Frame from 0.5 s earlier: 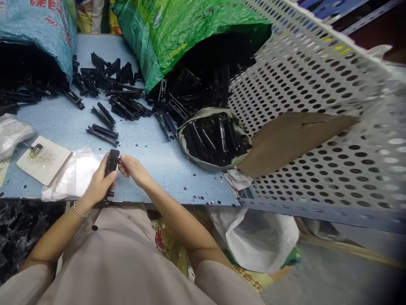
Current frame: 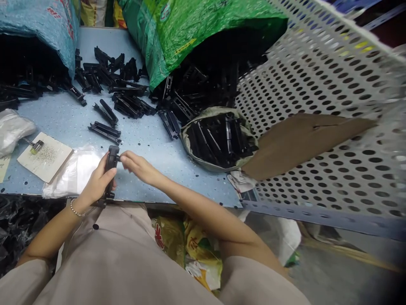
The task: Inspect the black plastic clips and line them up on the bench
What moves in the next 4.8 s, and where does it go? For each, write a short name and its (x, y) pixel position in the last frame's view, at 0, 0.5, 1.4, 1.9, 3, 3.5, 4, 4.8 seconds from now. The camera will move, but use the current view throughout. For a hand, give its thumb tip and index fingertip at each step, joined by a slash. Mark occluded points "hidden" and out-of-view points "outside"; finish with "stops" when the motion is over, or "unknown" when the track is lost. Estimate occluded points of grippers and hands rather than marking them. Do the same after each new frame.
black plastic clip: (111, 171) (105, 165) (111, 160) hidden (105, 155) (116, 147) (114, 163) (116, 168)
left hand: (117, 167)/(110, 152) (107, 155)/(109, 150) (113, 154)/(108, 140) unknown
right hand: (120, 156)/(119, 164) (111, 186)/(117, 186) (117, 143)/(119, 150) (114, 160)/(117, 167) (112, 163)/(113, 165) (117, 170)/(120, 178) (123, 164)/(125, 179) (133, 115)/(134, 103)

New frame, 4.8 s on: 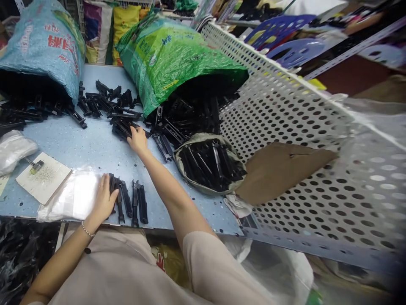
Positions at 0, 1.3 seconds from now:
black plastic clip: (112, 190) (104, 207)
black plastic clip: (122, 130) (109, 175)
black plastic clip: (128, 125) (123, 138)
left hand: (116, 189)/(108, 173) (111, 175)/(110, 167)
right hand: (130, 139)/(131, 128) (119, 161)/(113, 157)

